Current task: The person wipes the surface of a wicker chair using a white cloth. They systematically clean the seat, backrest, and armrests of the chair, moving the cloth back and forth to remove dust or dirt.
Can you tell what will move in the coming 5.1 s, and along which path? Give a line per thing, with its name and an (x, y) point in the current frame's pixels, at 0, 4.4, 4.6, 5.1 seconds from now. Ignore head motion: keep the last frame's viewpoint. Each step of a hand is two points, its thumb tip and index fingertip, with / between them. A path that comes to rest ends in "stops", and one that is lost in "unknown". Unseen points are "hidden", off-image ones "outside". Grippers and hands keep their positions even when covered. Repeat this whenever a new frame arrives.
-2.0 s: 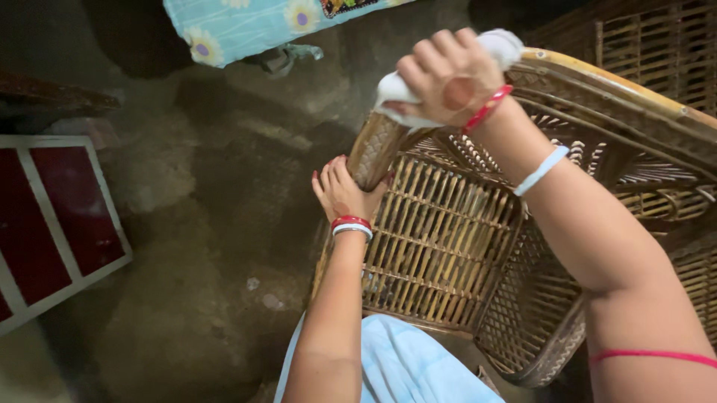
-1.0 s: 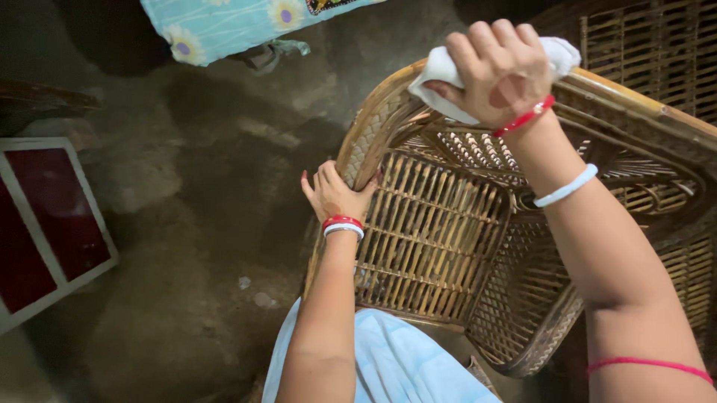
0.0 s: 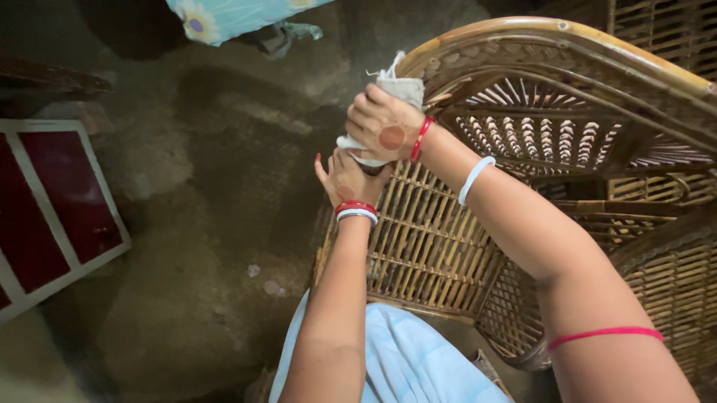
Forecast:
white cloth: (388, 106) (644, 259) (610, 281) (556, 357)
left hand: (391, 163)/(351, 147) (712, 217)/outside (656, 268)/(685, 250) (599, 284)/(620, 267)
right hand: (352, 150)/(360, 119) (642, 251)/(674, 261) (606, 273)/(636, 282) (562, 350)/(575, 351)

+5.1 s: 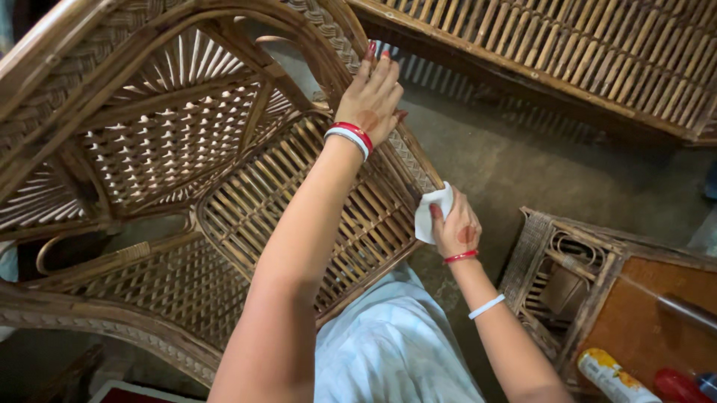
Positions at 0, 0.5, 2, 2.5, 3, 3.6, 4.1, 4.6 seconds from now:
white cloth: (434, 210) (387, 148) (464, 254) (452, 233) (392, 115) (482, 201) (443, 132) (408, 71)
left hand: (397, 118)/(393, 83) (413, 126)/(388, 88) (479, 224)/(462, 213) (498, 214)/(490, 193) (409, 169)/(399, 146) (497, 224)/(477, 194) (465, 162)/(434, 138) (432, 104)/(391, 77)
right hand: (429, 202)/(450, 183) (392, 135)/(401, 127) (473, 251)/(462, 240) (449, 224)/(455, 211) (390, 112)/(406, 92) (470, 217)/(480, 191) (435, 140)/(456, 107) (397, 83)/(429, 40)

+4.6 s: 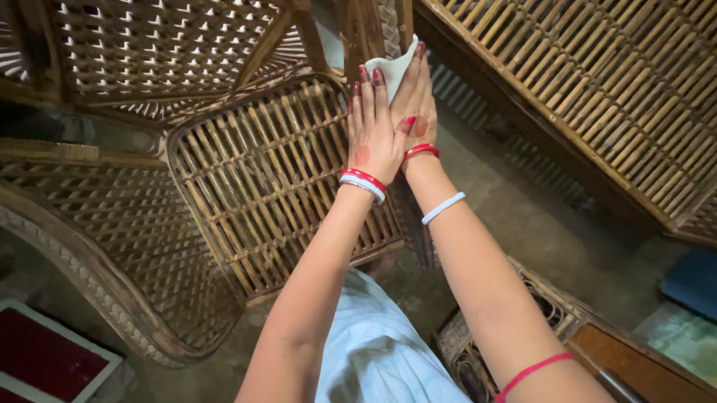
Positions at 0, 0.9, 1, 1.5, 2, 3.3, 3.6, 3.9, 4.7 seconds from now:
white cloth: (393, 74) (413, 213) (413, 223) (405, 163) (410, 193) (406, 128) (394, 93) (388, 66) (419, 210)
left hand: (409, 117)/(373, 74) (425, 256)/(400, 220) (428, 264)/(401, 228) (422, 202)/(388, 164) (426, 236)/(418, 196) (417, 175)/(390, 134) (408, 142)/(376, 98) (404, 122)/(370, 78) (431, 260)/(409, 224)
right hand: (379, 83)/(424, 48) (403, 219)/(433, 196) (404, 228)/(434, 205) (392, 175)/(431, 143) (403, 205)/(429, 181) (396, 137)/(421, 106) (382, 100)/(416, 66) (371, 78)/(404, 43) (411, 224)/(425, 202)

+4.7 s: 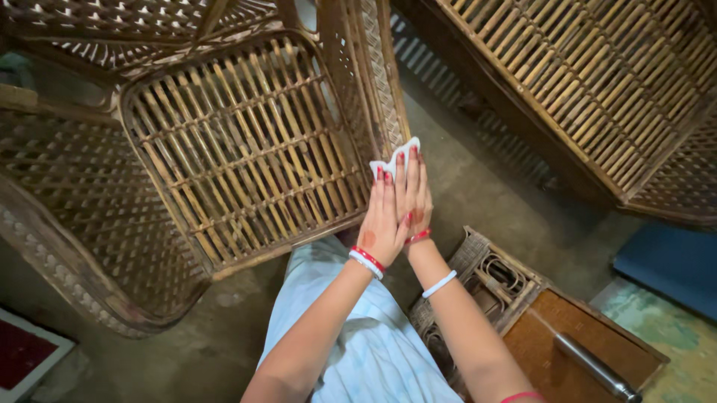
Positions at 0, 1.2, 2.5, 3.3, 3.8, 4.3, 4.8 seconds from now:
white cloth: (397, 165) (376, 43) (391, 166) (387, 125) (372, 48) (371, 45) (386, 149)
left hand: (407, 216)/(387, 177) (386, 90)/(364, 39) (400, 209)/(384, 171) (401, 168)/(372, 129) (385, 85)/(352, 45) (381, 86)/(352, 47) (397, 187)/(373, 153)
right hand: (388, 180)/(403, 155) (370, 48)/(409, 17) (388, 174)/(413, 153) (384, 141)/(400, 109) (367, 56)/(395, 20) (361, 60)/(397, 23) (378, 160)/(408, 131)

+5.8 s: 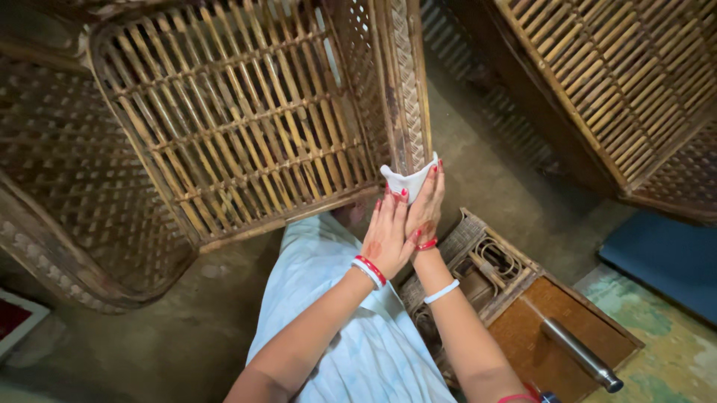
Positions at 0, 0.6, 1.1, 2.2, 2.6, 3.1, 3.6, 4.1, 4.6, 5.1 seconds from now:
white cloth: (410, 182) (404, 81) outside (403, 154) (404, 175) (400, 97) (387, 2) outside outside outside
left hand: (418, 231)/(401, 190) (418, 134)/(394, 84) (418, 55)/outside (417, 210)/(388, 164) (415, 229)/(390, 180) (410, 153)/(383, 101) (393, 64)/(367, 10) (383, 6)/outside outside outside
right hand: (399, 190)/(437, 169) (394, 88)/(440, 55) outside (393, 168)/(420, 144) (391, 185)/(422, 167) (388, 108)/(427, 74) (381, 19)/outside outside outside outside

